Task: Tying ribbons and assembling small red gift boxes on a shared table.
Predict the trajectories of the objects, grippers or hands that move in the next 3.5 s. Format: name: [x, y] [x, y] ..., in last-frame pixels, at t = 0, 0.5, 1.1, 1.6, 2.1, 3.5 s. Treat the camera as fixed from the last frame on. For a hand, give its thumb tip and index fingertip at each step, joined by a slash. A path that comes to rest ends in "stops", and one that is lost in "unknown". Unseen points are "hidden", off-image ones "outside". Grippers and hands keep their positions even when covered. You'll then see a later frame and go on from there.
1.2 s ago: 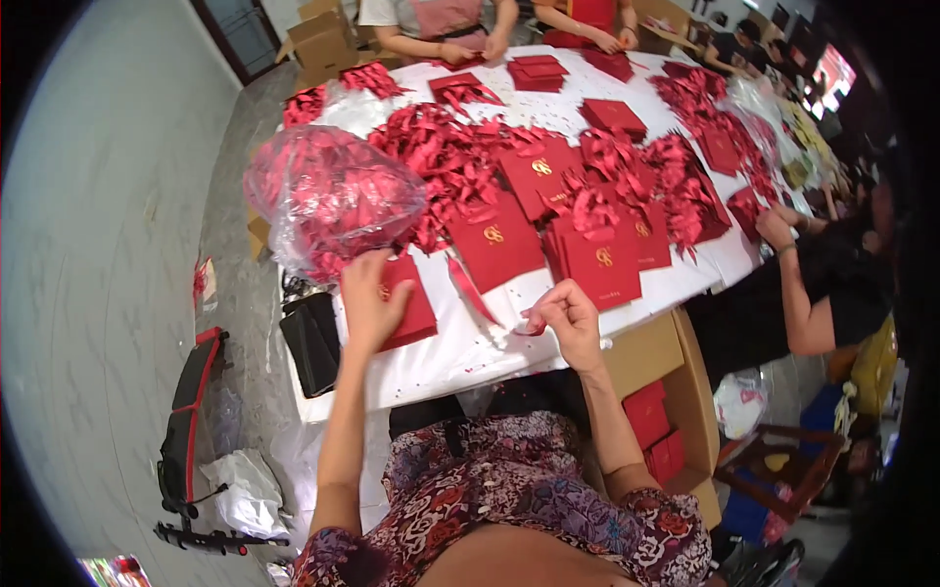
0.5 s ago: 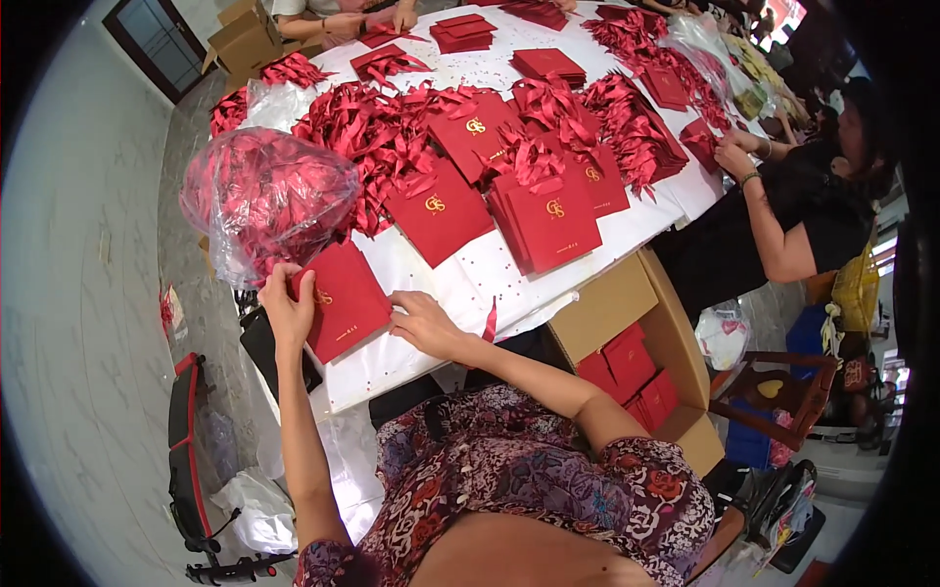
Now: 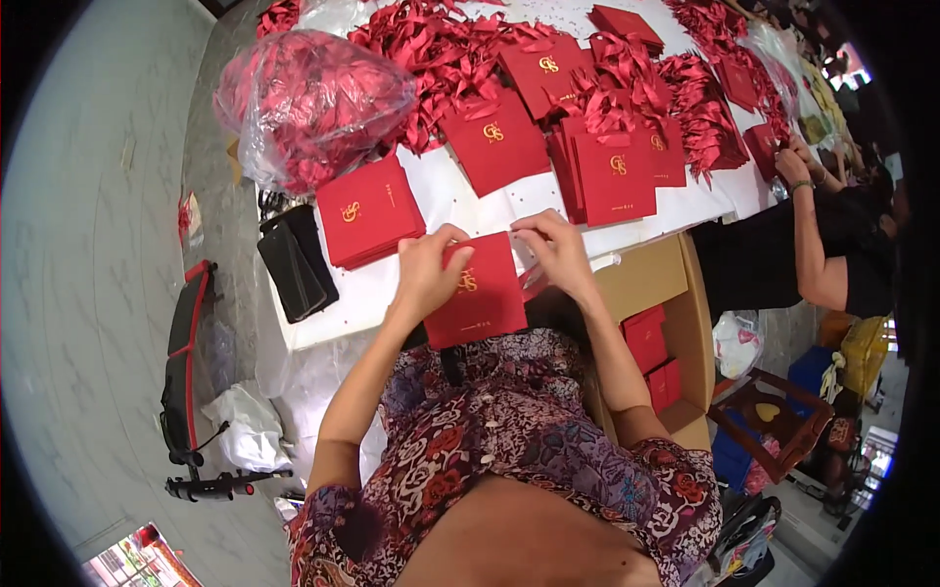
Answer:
red satin ribbon: [530, 277] [510, 259] [502, 262] [509, 276] [527, 277] [510, 285]
left hand: [468, 249]/[461, 243] [489, 262]/[481, 250] [490, 268]/[491, 258] [501, 279]/[501, 266] [503, 282]/[507, 269] [497, 265]/[496, 259]
right hand: [523, 234]/[519, 228] [500, 259]/[508, 254] [506, 264]/[512, 261] [509, 274]/[517, 273] [518, 278]/[523, 272] [499, 250]/[494, 252]

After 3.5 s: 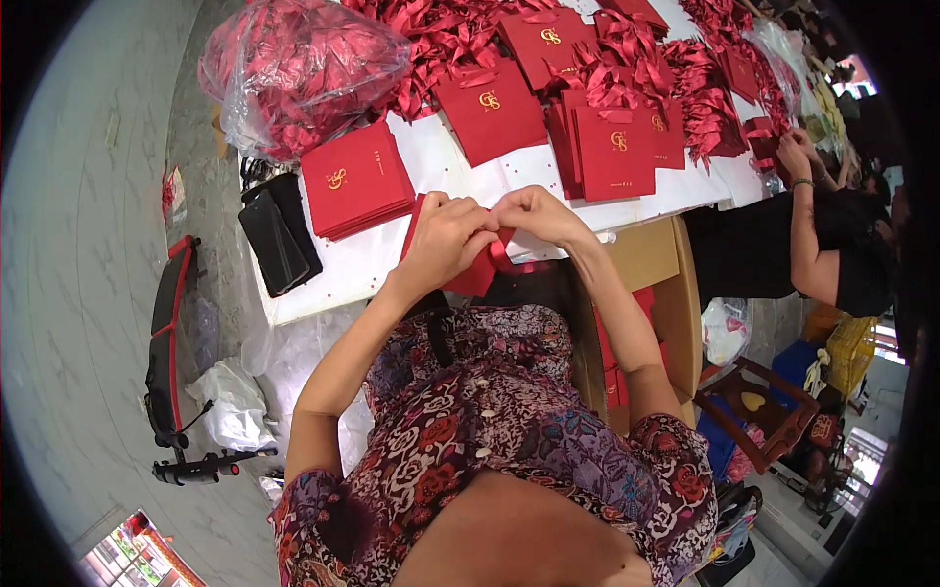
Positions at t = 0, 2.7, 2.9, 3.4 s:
red paper gift bag with gold logo: [458, 252] [504, 237] stops
red satin ribbon: [504, 258] [548, 210] [551, 212] [544, 206]
left hand: [493, 236]/[491, 230] [490, 232]/[469, 187] [492, 229]/[473, 189] [477, 214]/[473, 192]
right hand: [494, 221]/[488, 224] [496, 211]/[502, 210] stops

